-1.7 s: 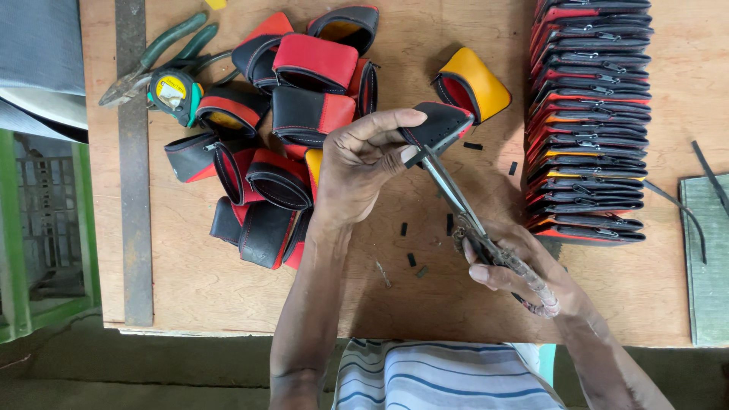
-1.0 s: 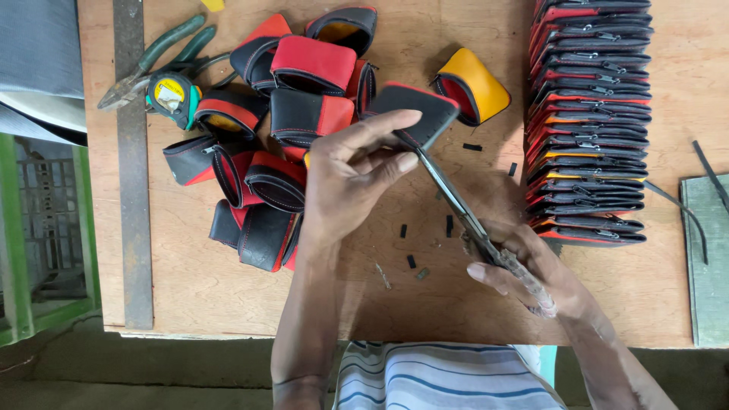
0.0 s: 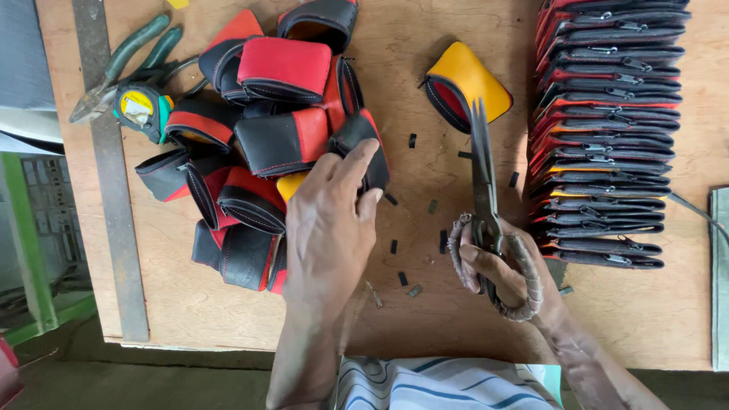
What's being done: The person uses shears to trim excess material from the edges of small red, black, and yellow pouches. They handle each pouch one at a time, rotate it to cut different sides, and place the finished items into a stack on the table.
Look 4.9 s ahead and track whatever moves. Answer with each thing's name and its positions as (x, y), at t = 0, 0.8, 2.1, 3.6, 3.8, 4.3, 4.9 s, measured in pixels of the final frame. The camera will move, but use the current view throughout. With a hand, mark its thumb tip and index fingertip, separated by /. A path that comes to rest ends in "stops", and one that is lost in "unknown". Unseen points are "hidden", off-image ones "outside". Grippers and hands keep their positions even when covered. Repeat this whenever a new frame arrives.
shears with wrapped handles: (486, 216) (497, 221) (465, 276) (463, 280) (479, 283) (461, 257) (415, 288)
black pouch with red edge: (362, 146) (341, 176) stops
yellow and red pouch: (467, 87) (448, 99) (417, 142) (416, 138) (413, 141) (445, 168) (493, 188)
left hand: (377, 196)/(371, 140) (473, 147)/(479, 112) (392, 174)/(391, 134) (400, 199)/(403, 156) (404, 198)/(398, 145) (427, 229)/(443, 174) (417, 238)/(417, 210)
right hand: (463, 247)/(466, 252) (469, 248)/(467, 244) (458, 313)/(456, 293) (455, 296)/(483, 300) (468, 302)/(491, 303) (478, 285)/(492, 246) (485, 213)/(503, 184)

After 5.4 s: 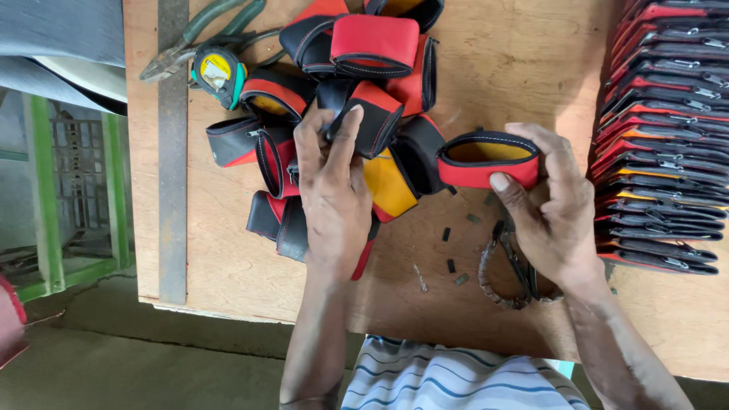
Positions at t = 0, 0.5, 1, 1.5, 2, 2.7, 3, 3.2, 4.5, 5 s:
black pouch with red edge: (421, 154) (421, 154) (425, 168) (463, 130) (494, 142) (548, 70) (537, 65) (528, 69) stops
yellow and red pouch: (487, 161) (485, 164) (401, 120) (437, 169) hidden hidden hidden hidden hidden hidden
red and black diagonal pouch: (367, 118) (399, 169) (339, 137) (381, 145) (426, 138) (493, 67) (480, 65) (472, 72) stops
yellow and red pouch: (388, 186) (388, 186) (388, 186) (388, 186) (388, 186) (388, 186) (388, 186) (388, 186) (397, 232) (342, 196)
orange and black pouch: (311, 174) (311, 174) (311, 174) (311, 174) (311, 174) (311, 174) (311, 174) (311, 174) (421, 163) (435, 170)
left hand: (358, 159)/(360, 107) (429, 182)/(411, 141) (378, 138)/(331, 109) (418, 155)/(380, 116) (461, 153)/(434, 115) (514, 97)/(453, 21) (497, 97)/(437, 40) (443, 127)/(431, 86) (431, 249)/(419, 201) (396, 214)/(369, 157)
right hand: (496, 177)/(521, 129) (484, 174)/(508, 131) (441, 190)/(431, 128) (485, 185)/(480, 156) (472, 183)/(518, 165) (544, 133)/(566, 78) (525, 135)/(533, 81) (499, 152)/(507, 109) (431, 189)/(433, 132) (422, 185)/(444, 150)

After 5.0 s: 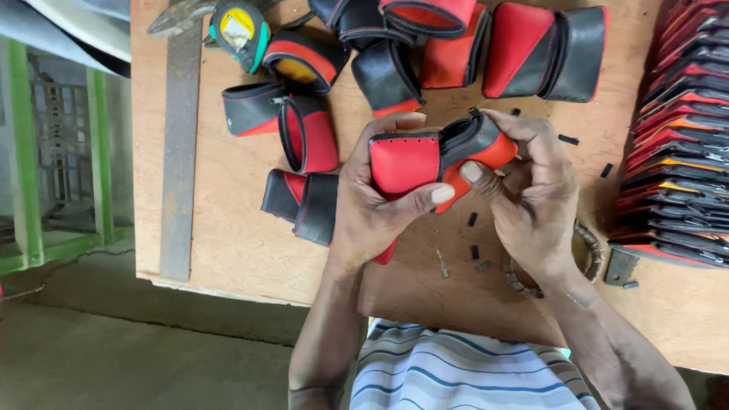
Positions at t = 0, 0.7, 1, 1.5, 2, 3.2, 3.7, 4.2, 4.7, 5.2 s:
yellow and red pouch: (404, 163) (290, 189) (306, 197) (478, 135) (533, 61) (536, 74) stops
orange and black pouch: (476, 150) (368, 163) (375, 181) hidden hidden hidden hidden hidden hidden hidden
red and black diagonal pouch: (385, 251) (363, 235) (409, 198) (545, 142) (609, 58) (597, 87) stops
black pouch with red edge: (318, 210) (318, 210) (318, 210) (318, 210) (318, 210) (318, 210) (318, 210) (318, 210) (318, 210) (431, 197)
orange pouch with black trim: (453, 54) (453, 54) (453, 54) (453, 54) (453, 54) (406, 189) (428, 197) (466, 205) (389, 231) (405, 222)
black pouch with orange corner: (386, 79) (386, 79) (386, 79) (386, 79) (386, 79) (388, 135) (363, 166) (424, 217) (338, 258) (354, 218)
left hand: (444, 191)/(415, 130) (338, 180)/(303, 160) (346, 188)/(312, 170) (484, 150)/(466, 96) (520, 122)/(543, 30) (364, 135)/(344, 107) (350, 161)/(351, 144) (427, 210)/(422, 173) (377, 244)/(328, 211) (375, 215)/(348, 173)
right hand: (466, 163)/(494, 128) (373, 277)/(377, 210) (411, 234)/(425, 183) (510, 182)/(581, 109) (561, 114)/(611, 61) (444, 200)/(423, 146) (465, 187)/(437, 163) (477, 203)/(448, 184) (410, 234)/(391, 191) (428, 222)/(421, 179)

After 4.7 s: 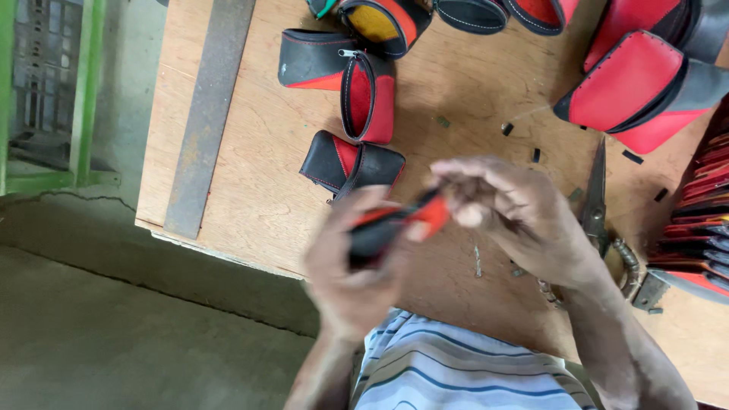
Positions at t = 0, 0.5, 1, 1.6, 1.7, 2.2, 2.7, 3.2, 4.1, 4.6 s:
black pouch with red edge: (377, 171) (471, 187) (517, 177) (510, 185) (510, 188) (514, 211) (514, 211) (514, 211) (514, 211) (493, 177)
black pouch with red stripe: (329, 161) (329, 161) (329, 161) (329, 161) (329, 161) (329, 161) (329, 161) (329, 161) (486, 181) (461, 189)
red pouch with black corner: (368, 98) (368, 98) (368, 98) (368, 98) (368, 98) (494, 148) (586, 173) (695, 109) (667, 109) (667, 109)
orange pouch with black trim: (424, 216) (437, 209) (463, 242) (454, 225) (441, 222) (469, 252) hidden hidden hidden hidden
black pouch with orange corner: (374, 236) (390, 198) (434, 214) (422, 201) (401, 201) (426, 229) (497, 167) (610, 84) (603, 85) (603, 85)
left hand: (419, 227)/(376, 183) (416, 197)/(393, 148) (454, 239)/(482, 172) (449, 215)/(448, 172) (432, 212)/(425, 172) (450, 246)/(481, 193) (557, 186)/(538, 94) (604, 176)/(618, 96) (479, 236)/(517, 138) (492, 206)/(493, 121)
right hand: (454, 222)/(441, 173) (460, 214)/(468, 167) (507, 211)/(529, 147) (496, 230)/(506, 141) (497, 240)/(509, 145) (523, 185)/(560, 104) (541, 214)/(569, 153) (640, 127)/(716, 89) (634, 163)/outside (524, 196)/(541, 144)

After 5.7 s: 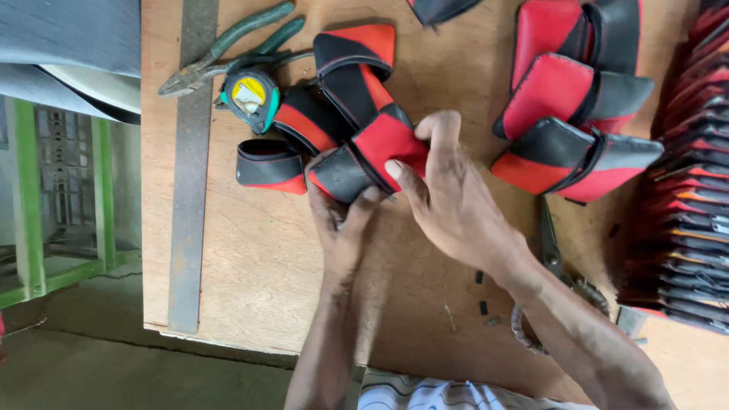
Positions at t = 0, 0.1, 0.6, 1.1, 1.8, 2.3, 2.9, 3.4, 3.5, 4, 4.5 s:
black pouch with red edge: (603, 86) (603, 86) (603, 86) (603, 86) (603, 86) (603, 86) outside outside outside outside hidden
red and black diagonal pouch: (528, 70) (528, 70) (528, 70) (528, 70) (528, 70) (528, 70) (513, 13) outside outside stops
yellow and red pouch: (547, 91) (547, 91) (547, 91) (533, 36) outside stops
red and black diagonal pouch: (615, 100) (615, 100) (615, 100) (601, 39) (592, 21) (592, 21) (592, 21) (592, 21) (592, 21) (592, 21) hidden
black pouch with red edge: (342, 174) (349, 182) (526, 202) (525, 152) (518, 136) (518, 139) (518, 125) (550, 101) stops
red pouch with black corner: (609, 166) (609, 166) (609, 166) (600, 95) (588, 75) stops
black pouch with orange band: (305, 120) (305, 120) (305, 120) (305, 120) (305, 120) (305, 120) (305, 120) (305, 120) (305, 120) (305, 120) (334, 131)
red pouch with black corner: (391, 146) (409, 175) (597, 198) (592, 150) (602, 112) (590, 105) (584, 100) (611, 94) stops
black pouch with orange corner: (542, 156) (542, 156) (542, 156) (536, 94) (578, 27) stops
black and orange diagonal pouch: (358, 96) (358, 96) (358, 96) (358, 96) (358, 96) (358, 96) (358, 96) (358, 96) (358, 96) (358, 96) (373, 96)
black and orange diagonal pouch: (355, 50) (355, 50) (355, 50) (355, 50) (355, 50) (355, 50) (355, 50) (355, 50) (355, 50) (355, 50) (339, 47)
black, orange and yellow pouch: (442, 9) (442, 9) (442, 9) (442, 9) (442, 9) (442, 9) (442, 9) (442, 9) (442, 9) (442, 9) (410, 20)
left hand: (373, 188)/(341, 153) (394, 204)/(358, 161) (568, 233)/(521, 136) (567, 185)/(517, 65) (567, 184)/(550, 96) (588, 142)/(510, 53) (578, 106)/(510, 26) (638, 78)/outside (640, 81)/outside (426, 94)/(366, 56) (355, 126)/(301, 102)
right hand: (395, 168)/(427, 138) (422, 197)/(449, 168) (573, 239)/(643, 208) (574, 183)/(635, 138) (590, 168)/(612, 106) (605, 26)/outside outside outside outside (472, 30)/outside (353, 91)/(365, 12)

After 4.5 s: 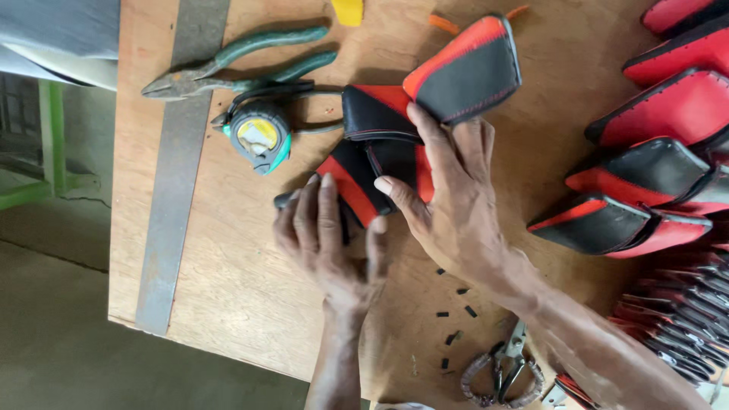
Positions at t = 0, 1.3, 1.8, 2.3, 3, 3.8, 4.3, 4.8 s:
gray-black pouch with orange corner: (290, 205) hidden (339, 302) stops
black pouch with orange band: (353, 184) (383, 322) (397, 347) stops
black and orange diagonal pouch: (404, 169) (428, 360) (431, 362) (472, 382) (434, 357) hidden hidden hidden
black and orange diagonal pouch: (379, 113) outside outside outside (473, 331) (682, 347) (677, 320) (644, 348)
black, orange and yellow pouch: (465, 72) (495, 251) (373, 298) (369, 311) (374, 301) (586, 236) (570, 236) (570, 236)
left hand: (379, 214)/(326, 177) (389, 347)/(380, 310) (395, 379)/(377, 335) (392, 401)/(360, 335) (414, 383)/(381, 337) (596, 282)/(626, 261) (523, 286)/(520, 245) outside/(471, 405)
right hand: (385, 181)/(420, 103) (474, 354)/(475, 339) (436, 374)/(441, 345) (456, 379)/(494, 360) (469, 299)/(481, 280) (601, 307)/outside (616, 302)/outside (434, 352)/(459, 325)

